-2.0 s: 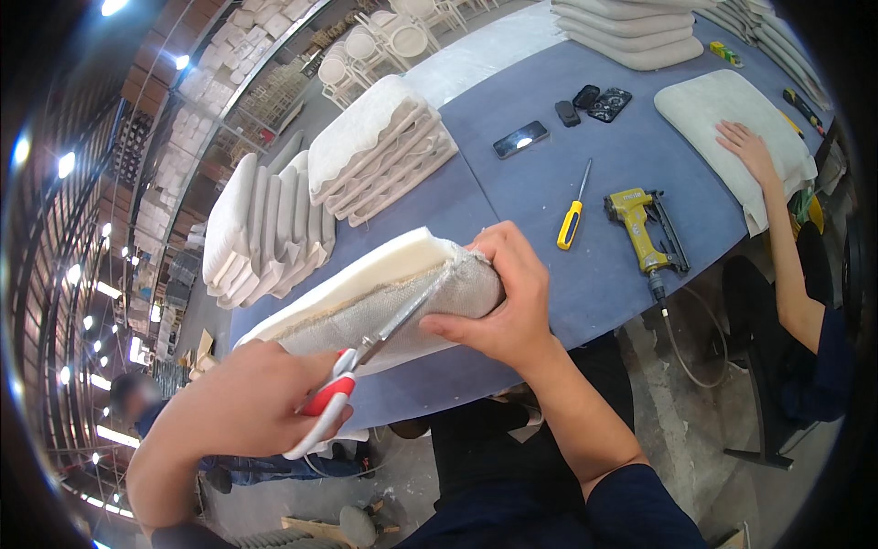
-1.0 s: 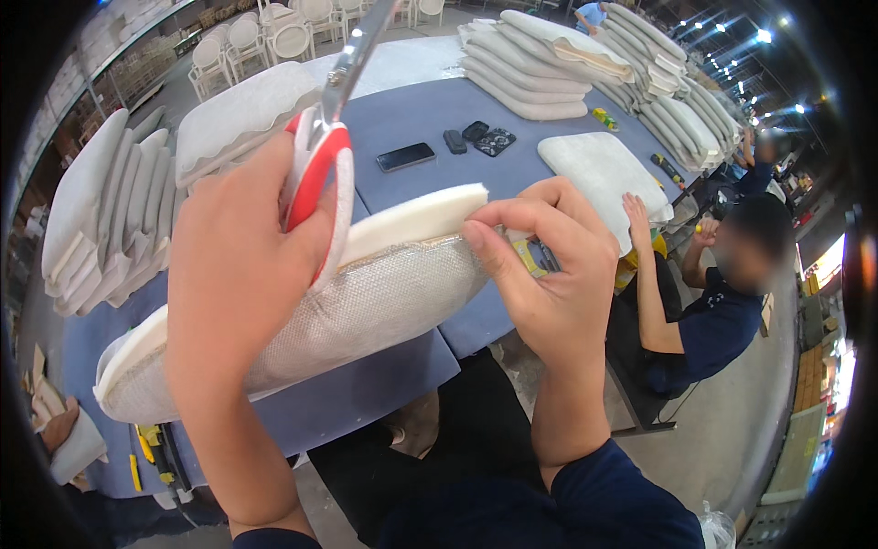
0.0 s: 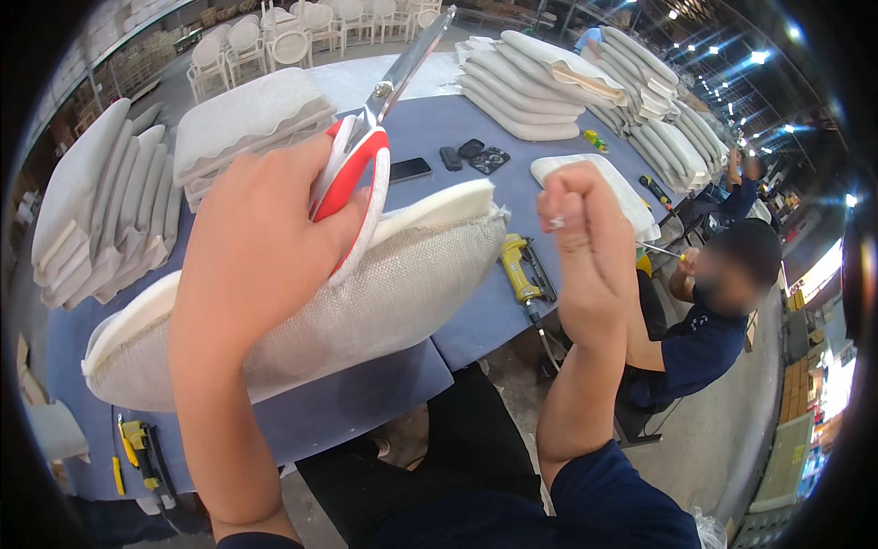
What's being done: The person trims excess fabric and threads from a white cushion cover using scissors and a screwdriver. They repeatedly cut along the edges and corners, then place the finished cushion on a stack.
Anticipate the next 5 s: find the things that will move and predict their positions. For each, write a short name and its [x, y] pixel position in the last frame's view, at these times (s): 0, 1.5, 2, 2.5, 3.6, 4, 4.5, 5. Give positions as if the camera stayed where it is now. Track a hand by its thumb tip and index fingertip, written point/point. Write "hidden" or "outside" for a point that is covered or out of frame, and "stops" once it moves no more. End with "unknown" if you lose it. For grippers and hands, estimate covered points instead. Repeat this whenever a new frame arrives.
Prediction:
white fabric-covered cushion: [343, 302] hidden hidden hidden [280, 358] [316, 340] [415, 329] [353, 417]
red and white scissors: [370, 117] hidden hidden hidden hidden [99, 394] [229, 465] [195, 474]
right hand: [558, 195]/[546, 202] outside [341, 514]/[320, 498] [433, 449]/[443, 448] [393, 431]/[391, 342] [521, 347]/[535, 291] [599, 260]/[643, 220] [265, 410]/[280, 394]

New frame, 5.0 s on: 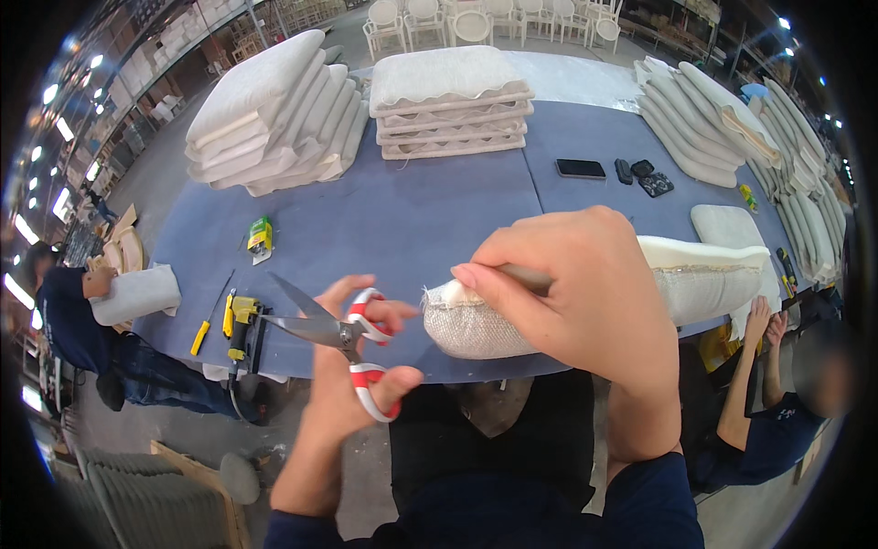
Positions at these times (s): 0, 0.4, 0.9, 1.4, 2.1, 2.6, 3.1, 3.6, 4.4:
white fabric-covered cushion: [549, 309] [544, 314] [538, 297] [478, 273] [446, 272] [452, 283] [450, 288] [438, 287] [441, 305]
red and white scissors: [343, 334] [315, 318] [478, 364] [562, 368] [601, 325] [620, 354] [607, 339] [602, 319] [639, 385]
left hand: [428, 367]/[382, 326] [352, 368]/[365, 363] [540, 419]/[589, 384] [640, 419]/[676, 383] [690, 382]/[732, 349] [706, 413]/[735, 380] [686, 401]/[743, 352] [697, 360]/[744, 289] [712, 459]/[763, 391]
right hand: [480, 281]/[493, 275] [478, 284]/[471, 270] [490, 260]/[457, 259] [468, 253]/[449, 242] [466, 243]/[445, 224] [479, 247]/[465, 224] [468, 250]/[459, 231] [479, 259]/[453, 241] [479, 289]/[458, 282]

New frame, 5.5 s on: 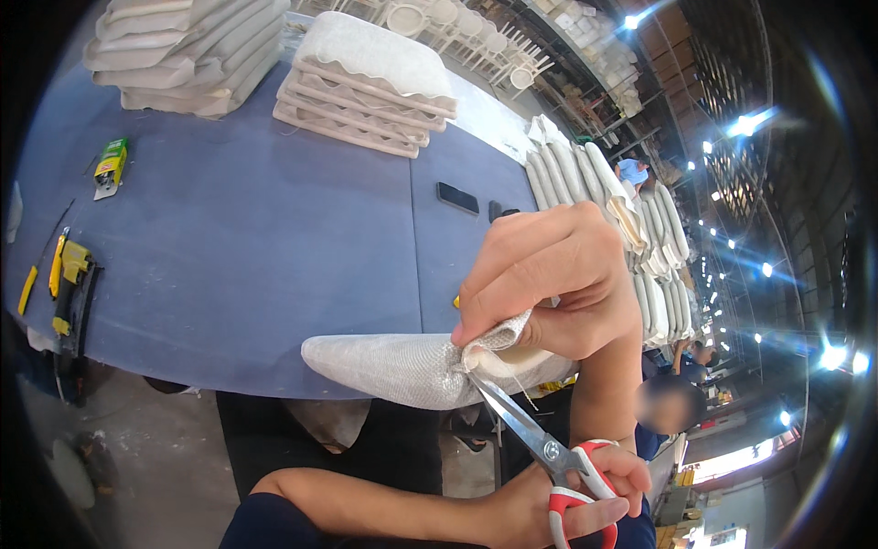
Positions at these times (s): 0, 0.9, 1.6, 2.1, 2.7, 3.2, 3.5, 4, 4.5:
white fabric-covered cushion: [432, 368] [436, 371] [438, 379] [433, 377] [434, 379] [433, 379] [429, 380] [426, 385] [464, 374]
red and white scissors: [556, 456] [558, 426] [571, 436] [567, 431] [567, 431] [567, 424] [567, 413] [565, 388] [588, 408]
left hand: [624, 515]/[638, 494] [641, 463]/[656, 435] [649, 473]/[663, 441] [652, 471]/[667, 428] [648, 472]/[669, 417] [652, 459]/[661, 404] [662, 437]/[671, 381] [671, 391]/[674, 339] [671, 402]/[675, 365]
right hand: [496, 334]/[472, 331] [506, 358]/[491, 361] [497, 336]/[476, 328] [509, 321]/[479, 334] [515, 323]/[474, 333] [518, 329]/[483, 344] [519, 339]/[495, 359] [505, 332]/[476, 359] [484, 309]/[475, 296]

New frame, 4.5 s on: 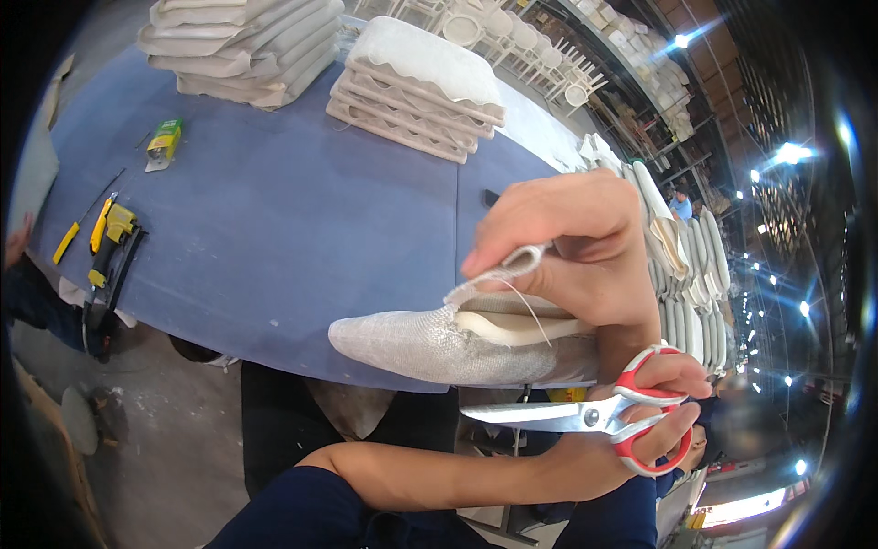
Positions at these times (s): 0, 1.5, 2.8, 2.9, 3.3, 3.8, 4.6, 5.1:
white fabric-covered cushion: [460, 346] [535, 300] [479, 281] [477, 273] [534, 315] [533, 337] [566, 357] [551, 392]
red and white scissors: [598, 416] [404, 282] [409, 355] [409, 355] [409, 355] [409, 355] [304, 285] [285, 286]
left hand: [686, 418]/[694, 379] [419, 283]/[377, 232] [298, 291]/[277, 267] [341, 281]/[324, 222] [458, 342]/[430, 258] [441, 391]/[421, 298] [317, 314]/[301, 278] [272, 324]/[257, 296]
right hand: [488, 285]/[477, 267] [521, 368]/[528, 356] [629, 327]/[641, 316] [625, 325]/[642, 316] [518, 293]/[546, 263] [496, 309]/[510, 306] [499, 337]/[505, 329] [522, 437]/[525, 433]

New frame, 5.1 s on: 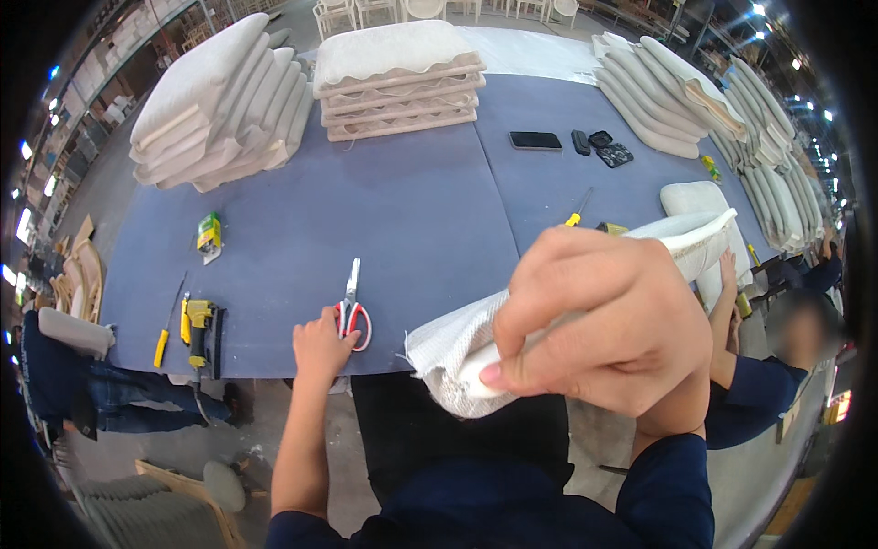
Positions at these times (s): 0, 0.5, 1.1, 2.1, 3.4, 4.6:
white fabric-covered cushion: [535, 323] [544, 311] [562, 313] [577, 306] [600, 312] [575, 249]
red and white scissors: [350, 301] [287, 314] [280, 427] [286, 444] [309, 437] [314, 322]
left hand: [356, 337]/[335, 318] [300, 356]/[274, 347] [208, 475]/[189, 425] [221, 521]/[184, 481] [265, 499]/[201, 471] [304, 348]/[292, 341]
right hand: [515, 383]/[501, 378] [468, 389]/[464, 348] [451, 343]/[467, 323] [452, 345]/[466, 332] [451, 356]/[469, 338] [400, 265]/[418, 249]

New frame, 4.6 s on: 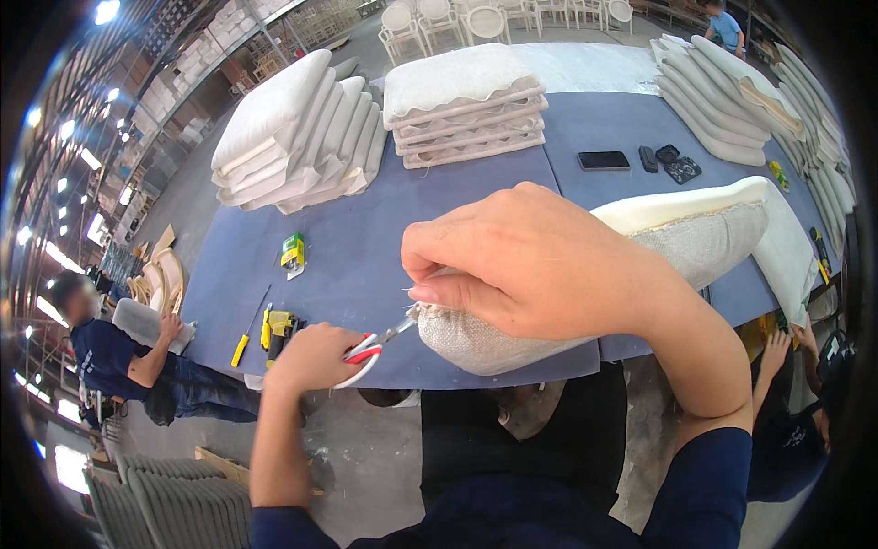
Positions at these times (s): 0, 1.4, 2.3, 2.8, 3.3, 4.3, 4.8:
white fabric-covered cushion: [597, 281] [591, 276] [607, 276] [591, 274] [585, 269] [623, 285] [544, 248]
red and white scissors: [384, 338] [414, 341] stops
left hand: [373, 360]/[364, 353] [424, 335]/[425, 296] [405, 325]/[419, 285] [411, 330]/[412, 305] [380, 349]/[392, 329] [504, 369]/[462, 293] [298, 254]/[294, 222]
right hand: [436, 295]/[454, 281] [430, 264]/[438, 254] [450, 266]/[466, 252] [464, 320]/[463, 297] [443, 322]/[442, 313] [728, 306]/[767, 283] [630, 282]/[690, 231]

